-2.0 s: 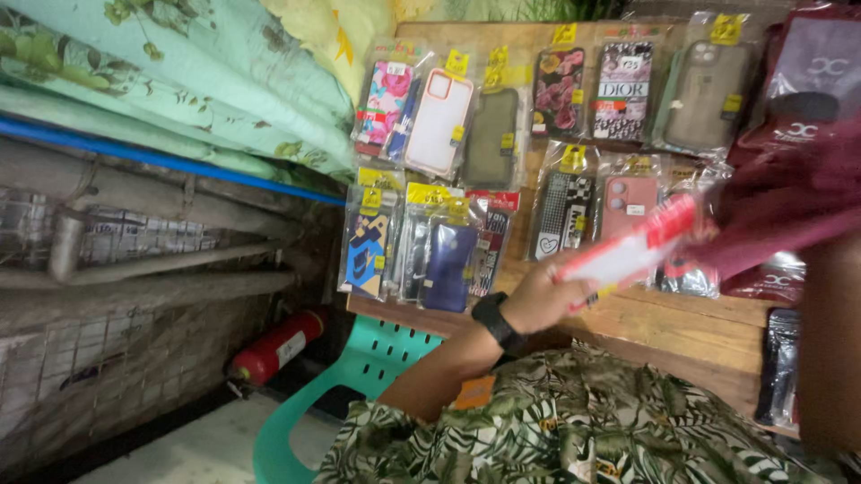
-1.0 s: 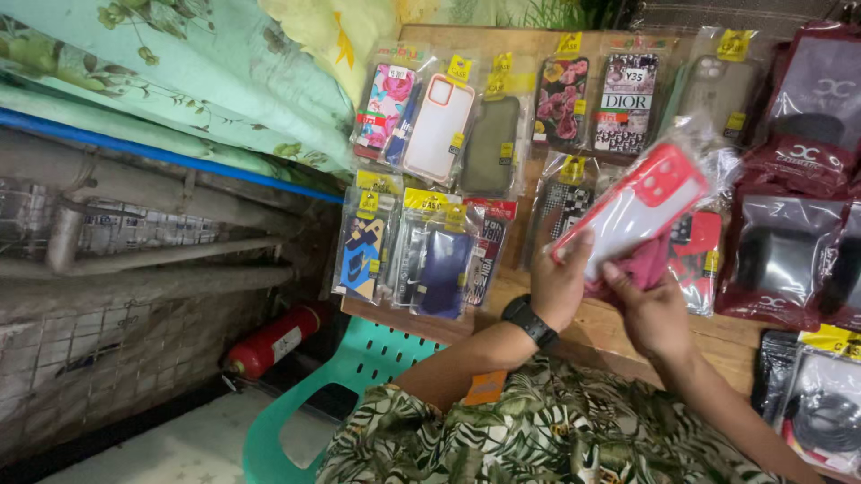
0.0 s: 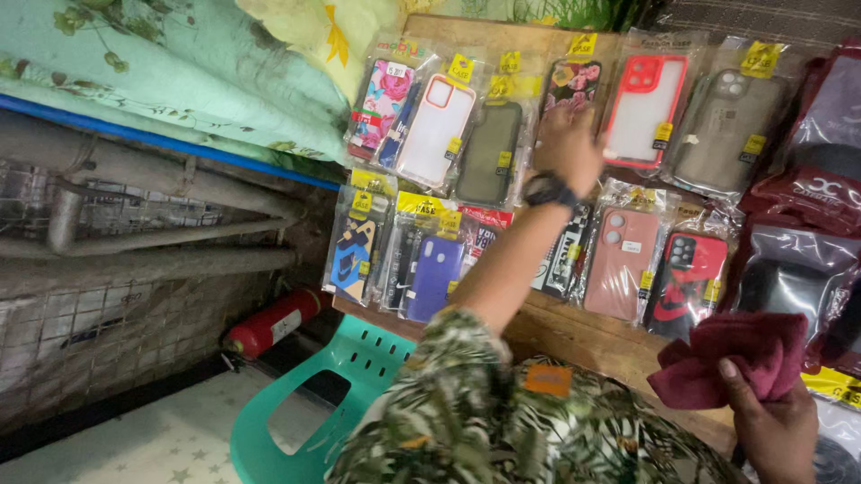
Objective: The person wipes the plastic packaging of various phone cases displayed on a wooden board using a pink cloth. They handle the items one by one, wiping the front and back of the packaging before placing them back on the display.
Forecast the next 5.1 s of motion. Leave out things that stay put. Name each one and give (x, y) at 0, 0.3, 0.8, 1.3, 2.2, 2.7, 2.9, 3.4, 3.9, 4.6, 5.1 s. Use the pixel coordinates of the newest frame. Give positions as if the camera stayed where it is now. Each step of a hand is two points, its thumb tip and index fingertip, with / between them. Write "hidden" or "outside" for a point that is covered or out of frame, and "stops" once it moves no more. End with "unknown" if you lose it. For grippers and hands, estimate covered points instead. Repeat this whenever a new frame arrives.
pink cloth: (733, 358) (687, 341) (646, 337) (606, 254) (652, 250) (594, 303) (717, 283) (703, 251) (600, 283) (755, 277) (839, 379)
packaged smoky gray case: (490, 152) (485, 144) (481, 138) (562, 247) (627, 305) (582, 347) (583, 301) (588, 329) (556, 272) (646, 179) (733, 115)
packaged dark case with spider emblem: hidden hidden hidden (486, 212) (508, 215) stops
left hand: (607, 138)/(590, 108) (513, 184)/(466, 149) (497, 179)/(449, 137) (560, 271)/(550, 234) (598, 350)/(621, 298) (602, 330)/(608, 278) (569, 284)/(573, 285) (604, 324)/(602, 288) (550, 251)/(548, 241) (625, 226)/(605, 200) (706, 149)/(678, 102)
right hand: (728, 363)/(735, 358) (679, 353)/(687, 335) (640, 353)/(651, 330) (586, 304)/(629, 246) (698, 260)/(667, 244) (587, 320)/(638, 256) (770, 292)/(723, 254) (685, 263)/(678, 259) (567, 298)/(579, 289) (731, 288)/(730, 287) (824, 386)/(833, 376)

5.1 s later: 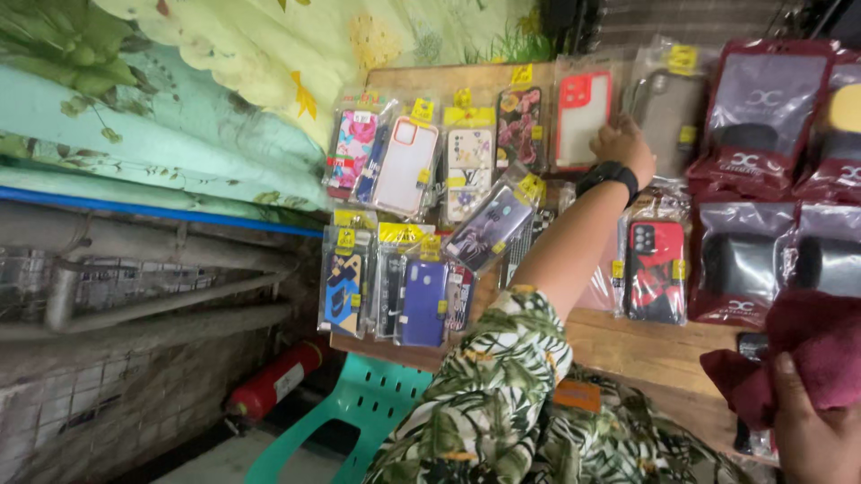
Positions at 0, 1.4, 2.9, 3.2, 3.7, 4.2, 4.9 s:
pink cloth: (796, 352) (573, 292) (542, 274) (583, 250) (529, 303) (641, 224) (600, 247)
packaged smoky gray case: (669, 121) (607, 184) stops
packaged dark case with spider emblem: (492, 223) (437, 236) (476, 334) (489, 310) (478, 295) (468, 281) (458, 286)
left hand: (652, 153)/(621, 115) (452, 252)/(442, 229) (505, 301)/(504, 281) (510, 299)/(497, 278) (515, 309)/(507, 301) (466, 245)/(469, 244) (441, 252)/(439, 229)
right hand: (784, 360)/(792, 351) (582, 314)/(604, 262) (533, 274)/(539, 257) (612, 240)/(595, 253) (514, 293)/(553, 281) (630, 234)/(637, 216) (589, 266)/(573, 244)

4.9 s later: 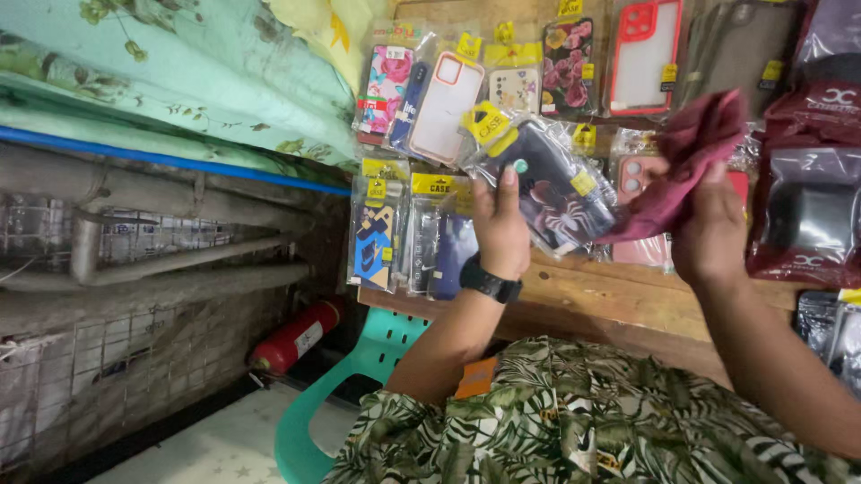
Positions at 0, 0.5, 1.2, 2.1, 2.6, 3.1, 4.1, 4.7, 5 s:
pink cloth: (689, 161) (702, 272) (736, 258) (722, 283) (541, 221) (546, 183) (658, 194) (593, 253) (591, 253)
packaged dark case with spider emblem: (549, 186) (598, 210) (702, 228) stops
packaged plain blue case: (455, 254) (455, 254) (455, 254) (449, 255) (524, 211) (529, 239) (588, 249) (558, 213) (558, 226)
left hand: (510, 170)/(505, 149) (586, 190)/(583, 181) (559, 250)/(547, 226) (465, 252)/(441, 234) (510, 213)/(556, 199) (517, 210)/(543, 187) (589, 249)/(573, 230) (554, 217)/(546, 201) (555, 230)/(545, 211)
right hand: (677, 181)/(654, 163) (696, 268)/(701, 254) (714, 253)/(750, 257) (749, 229)/(726, 198) (557, 255)/(542, 213) (545, 239)/(554, 185) (657, 167)/(644, 180) (580, 228)/(584, 235) (580, 239)/(583, 237)

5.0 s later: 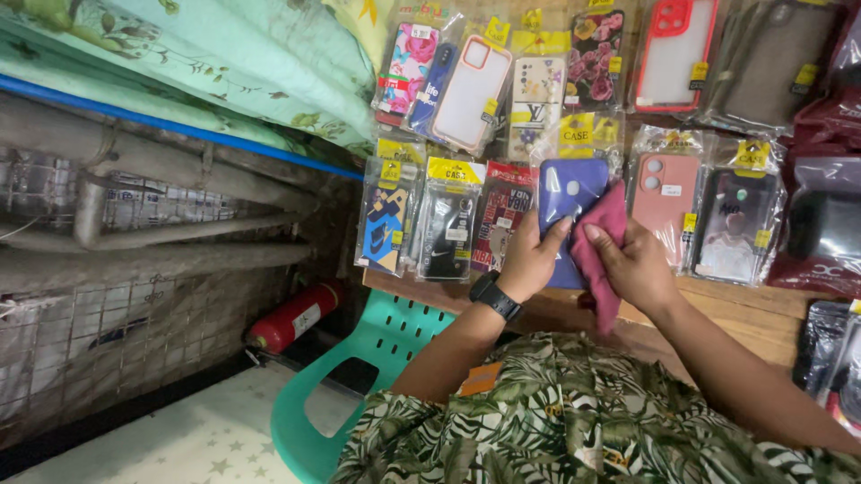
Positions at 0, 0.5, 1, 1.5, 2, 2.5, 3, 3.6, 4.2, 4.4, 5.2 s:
pink cloth: (601, 249) (590, 269) (600, 271) (750, 248) (793, 288) (751, 286) (721, 299) (721, 255) (636, 234) (633, 214) (700, 199)
packaged plain blue case: (572, 218) (558, 221) (550, 223) (587, 62) (613, 22) (598, 54) stops
packaged cream LV case with beads: (535, 104) (535, 104) (535, 104) (535, 104) (535, 104) (535, 104) (527, 76) (522, 96) (539, 182) (553, 177) (613, 228)
left hand: (568, 222)/(559, 203) (555, 223)/(551, 215) (549, 223)/(543, 223) (574, 83)/(550, 58) (591, 43)/(577, 26) (592, 79)/(583, 34) (549, 141)/(514, 82) (549, 159)/(492, 103) (551, 182)/(550, 152) (572, 188)/(574, 171) (630, 243)/(636, 203)
right hand: (592, 233)/(594, 232) (581, 252)/(582, 261) (597, 254)/(598, 275) (779, 241)/(772, 230) (806, 289)/(795, 292) (763, 288)/(754, 288) (729, 301)/(723, 297) (771, 260)/(737, 256) (628, 221)/(625, 222) (617, 217)/(623, 211) (708, 153)/(696, 147)

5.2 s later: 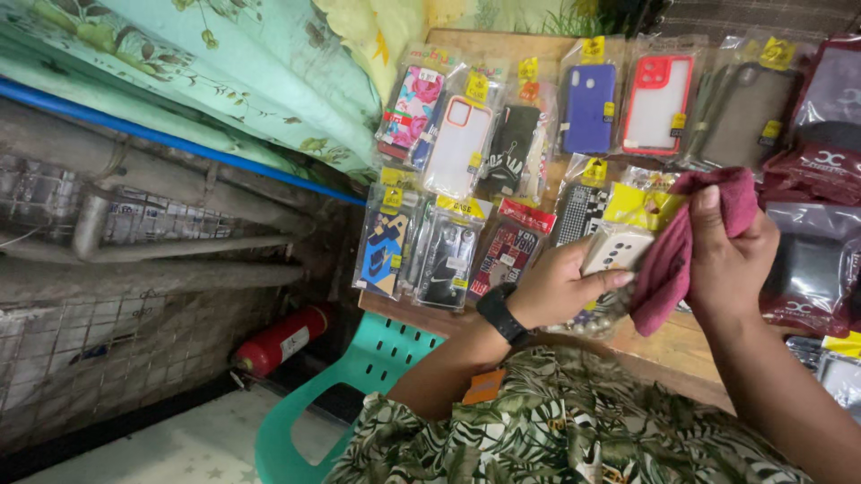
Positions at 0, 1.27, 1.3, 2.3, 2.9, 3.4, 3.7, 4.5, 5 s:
pink cloth: (689, 235) (610, 238) (610, 227) (705, 240) (647, 272) (670, 303) (675, 317) (690, 363) (702, 364)
packaged cream LV case with beads: (612, 262) (620, 195) (623, 192) (679, 209) (631, 198) (646, 232) (622, 230) (707, 253) (716, 263)
left hand: (624, 274)/(630, 236) (580, 209)/(617, 192) (580, 208)/(620, 192) (645, 250)/(631, 213) (606, 231)/(606, 212) (623, 255)/(624, 241) (605, 252)/(605, 240) (682, 291)/(678, 264) (594, 257)/(587, 229)
right hand: (696, 194)/(684, 187) (591, 275)/(604, 217) (588, 275)/(607, 211) (683, 220)/(662, 231) (619, 271)/(621, 273) (654, 299)/(657, 296) (661, 316)/(664, 322) (723, 333)/(708, 320) (723, 329)/(718, 342)

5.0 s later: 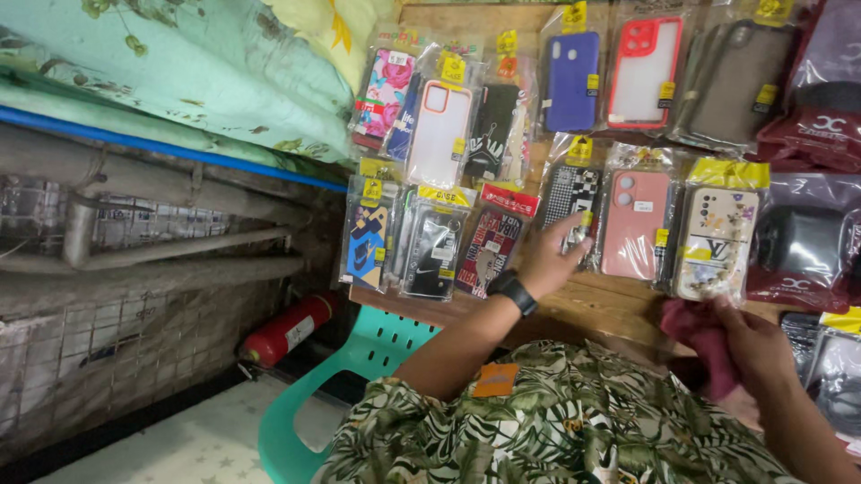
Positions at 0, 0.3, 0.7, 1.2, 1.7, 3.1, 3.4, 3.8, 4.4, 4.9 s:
pink cloth: (702, 343) (740, 390) (770, 342) (744, 332) (643, 161) (591, 179) (609, 165) (626, 154) (593, 247) (598, 269)
packaged black Jordan case: (492, 130) (492, 130) (492, 130) (480, 114) (627, 127) (566, 190) (562, 212) (591, 219) (539, 187) (568, 192)
left hand: (589, 241)/(581, 213) (494, 199)/(489, 189) (506, 170)/(496, 145) (498, 140)/(475, 106) (606, 227)/(603, 168) (537, 182)/(600, 173) (539, 193)/(600, 171) (577, 239)/(607, 173) (507, 169)/(510, 136) (563, 209)/(551, 195)
right hand: (722, 306)/(718, 320) (730, 342)/(733, 352) (765, 315)/(738, 308) (785, 301)/(773, 261) (607, 224)/(641, 147) (566, 243)/(562, 188) (576, 234)/(575, 186) (608, 205)/(613, 144) (577, 216)/(581, 194) (595, 218)/(595, 212)

